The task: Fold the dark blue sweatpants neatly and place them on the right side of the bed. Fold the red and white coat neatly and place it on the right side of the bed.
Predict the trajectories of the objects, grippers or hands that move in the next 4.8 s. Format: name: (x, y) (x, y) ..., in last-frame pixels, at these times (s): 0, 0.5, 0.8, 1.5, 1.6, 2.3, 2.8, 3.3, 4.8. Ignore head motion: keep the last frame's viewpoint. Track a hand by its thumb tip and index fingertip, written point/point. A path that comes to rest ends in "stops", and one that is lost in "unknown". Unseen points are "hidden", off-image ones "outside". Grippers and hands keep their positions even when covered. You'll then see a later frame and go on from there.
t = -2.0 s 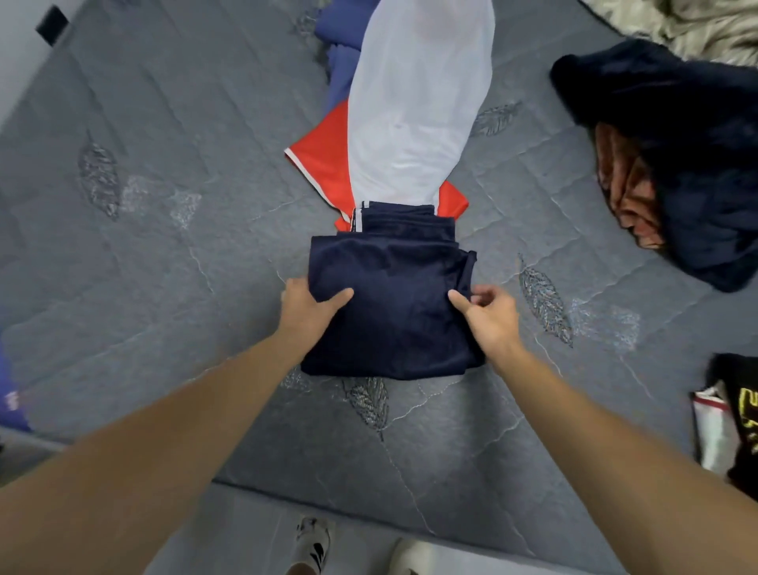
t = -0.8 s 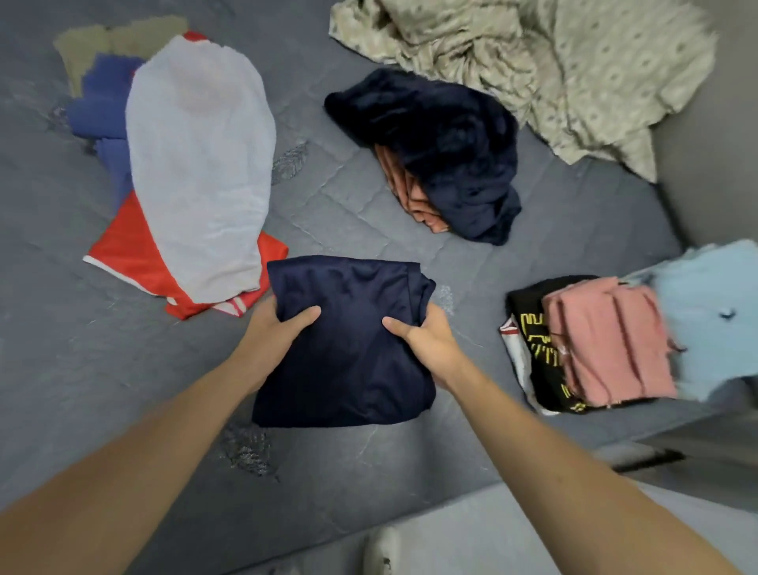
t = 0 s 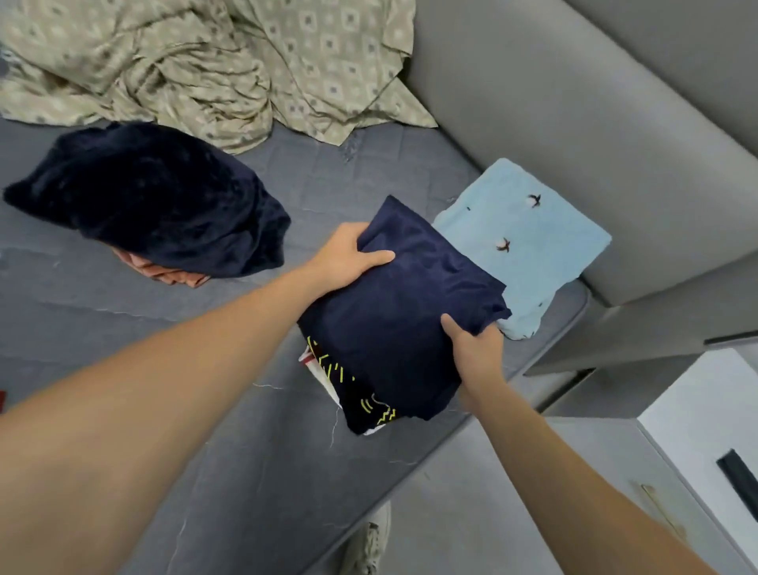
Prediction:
left hand: (390, 255)/(387, 248) (405, 300)/(408, 269) (400, 304)/(404, 272) (193, 331)/(191, 295) (118, 358)/(113, 321) outside outside outside unknown
right hand: (441, 319)/(455, 311) (416, 309)/(424, 275) (409, 311)/(419, 280) (210, 324)/(221, 279) (140, 351)/(147, 302) outside outside outside unknown

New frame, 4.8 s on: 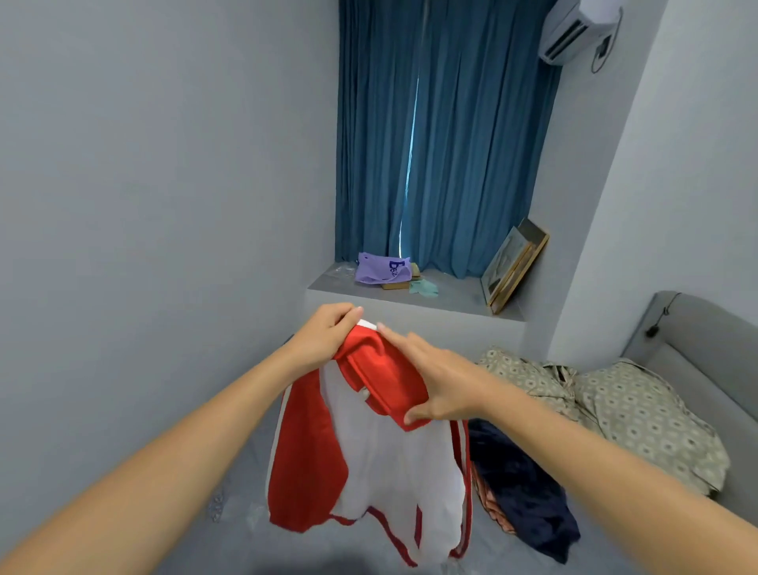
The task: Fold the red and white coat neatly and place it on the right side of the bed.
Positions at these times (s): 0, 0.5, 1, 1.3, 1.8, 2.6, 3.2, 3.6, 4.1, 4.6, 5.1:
red and white zip jacket: (373, 451) (370, 452) (408, 467) (394, 463) (390, 437) (355, 485) (360, 533) (359, 520) (363, 509) stops
left hand: (362, 308)/(345, 327) (365, 343)/(348, 317) (351, 350)/(362, 342) (364, 336)/(372, 336) (350, 326)/(361, 328) (335, 407)/(330, 422) (356, 453)/(359, 438) (399, 499)/(391, 481) (422, 500)/(422, 487) (428, 488)/(435, 465) (437, 498)/(444, 475)
right hand: (401, 416)/(381, 324) (429, 352)/(429, 346) (434, 395)/(424, 340) (440, 376)/(431, 355) (440, 325)/(448, 355) (384, 417)/(398, 428) (386, 464)/(394, 461) (408, 523)/(415, 517) (456, 515)/(461, 524) (473, 536)/(479, 540) (492, 549)/(506, 561)

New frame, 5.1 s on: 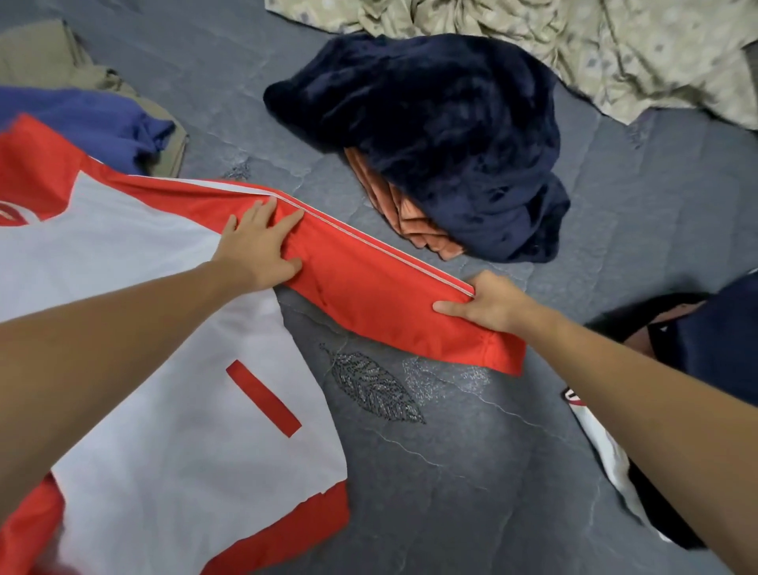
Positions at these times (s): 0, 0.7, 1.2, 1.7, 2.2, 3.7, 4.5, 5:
red and white zip jacket: (148, 356) (134, 382) (130, 406) (121, 461) outside outside outside outside
left hand: (298, 261)/(299, 205) (297, 385)/(274, 330) outside/(127, 543) outside outside outside outside outside
right hand: (431, 306)/(458, 311) (403, 330)/(411, 290) (280, 489)/(305, 437) (306, 571)/(313, 547) outside outside outside outside

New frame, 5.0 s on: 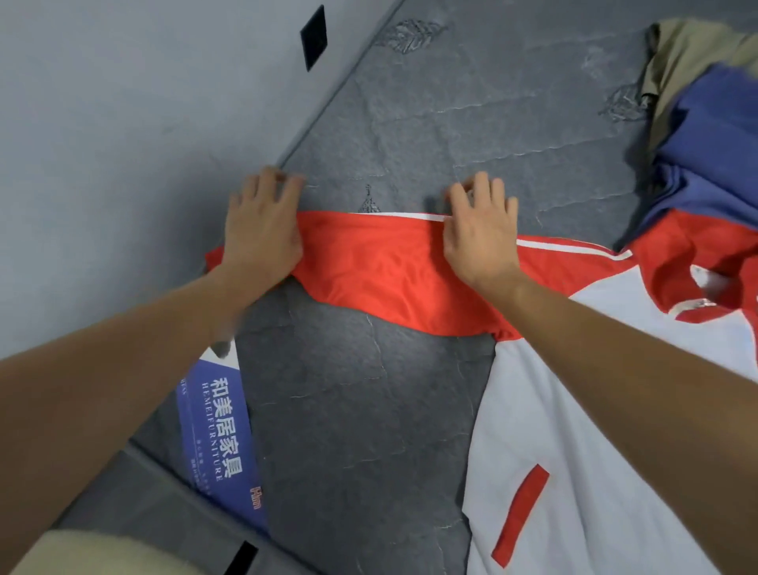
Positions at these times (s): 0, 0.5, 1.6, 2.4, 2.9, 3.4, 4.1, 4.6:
red and white zip jacket: (616, 439) (659, 439) (634, 429) (617, 449) (647, 453) (723, 469) (706, 462) (732, 480)
left hand: (294, 232)/(296, 188) (440, 281)/(426, 235) (622, 251)/(657, 249) (635, 322)/(645, 284) outside outside outside outside
right hand: (457, 228)/(459, 212) (497, 294)/(501, 249) outside (710, 340)/(712, 295) outside outside outside outside

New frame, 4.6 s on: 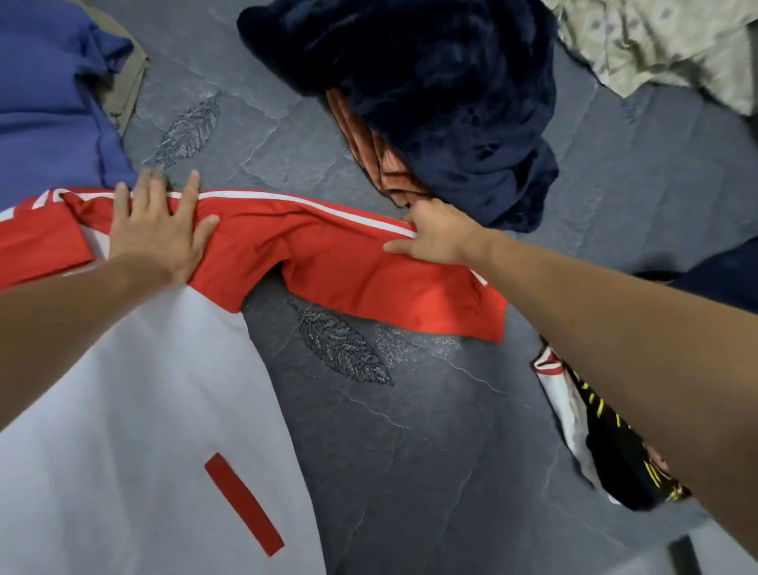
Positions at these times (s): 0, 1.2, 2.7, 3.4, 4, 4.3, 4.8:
red and white zip jacket: (154, 403) (234, 350) outside outside outside outside outside
left hand: (214, 215)/(188, 176) (508, 284)/(501, 254) outside outside outside outside outside
right hand: (385, 248)/(415, 245) (520, 245)/(489, 241) outside outside outside outside outside

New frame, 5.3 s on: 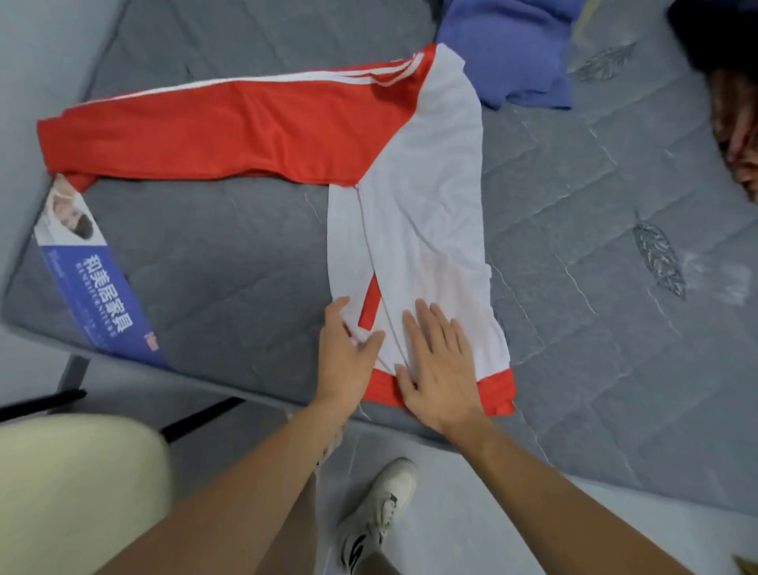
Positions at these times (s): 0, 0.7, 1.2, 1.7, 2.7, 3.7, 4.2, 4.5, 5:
red and white zip jacket: (403, 213) (400, 223) (399, 225) (400, 228) (397, 239) (341, 162) (372, 182) (357, 166) (395, 199)
left hand: (378, 333)/(352, 297) (426, 379)/(398, 357) (343, 373)/(327, 355) (385, 365)/(347, 365) (324, 345)/(301, 317) (94, 137)/(61, 138) (105, 139)/(81, 130) (193, 105)/(177, 77) (287, 164)/(293, 134)
right hand: (402, 367)/(410, 315) (451, 372)/(453, 343) (440, 362)/(453, 347) (443, 352)/(459, 337) (419, 378)/(422, 327) (165, 182)/(184, 133) (181, 163)/(194, 129) (165, 61)/(173, 90) (313, 131)/(317, 86)

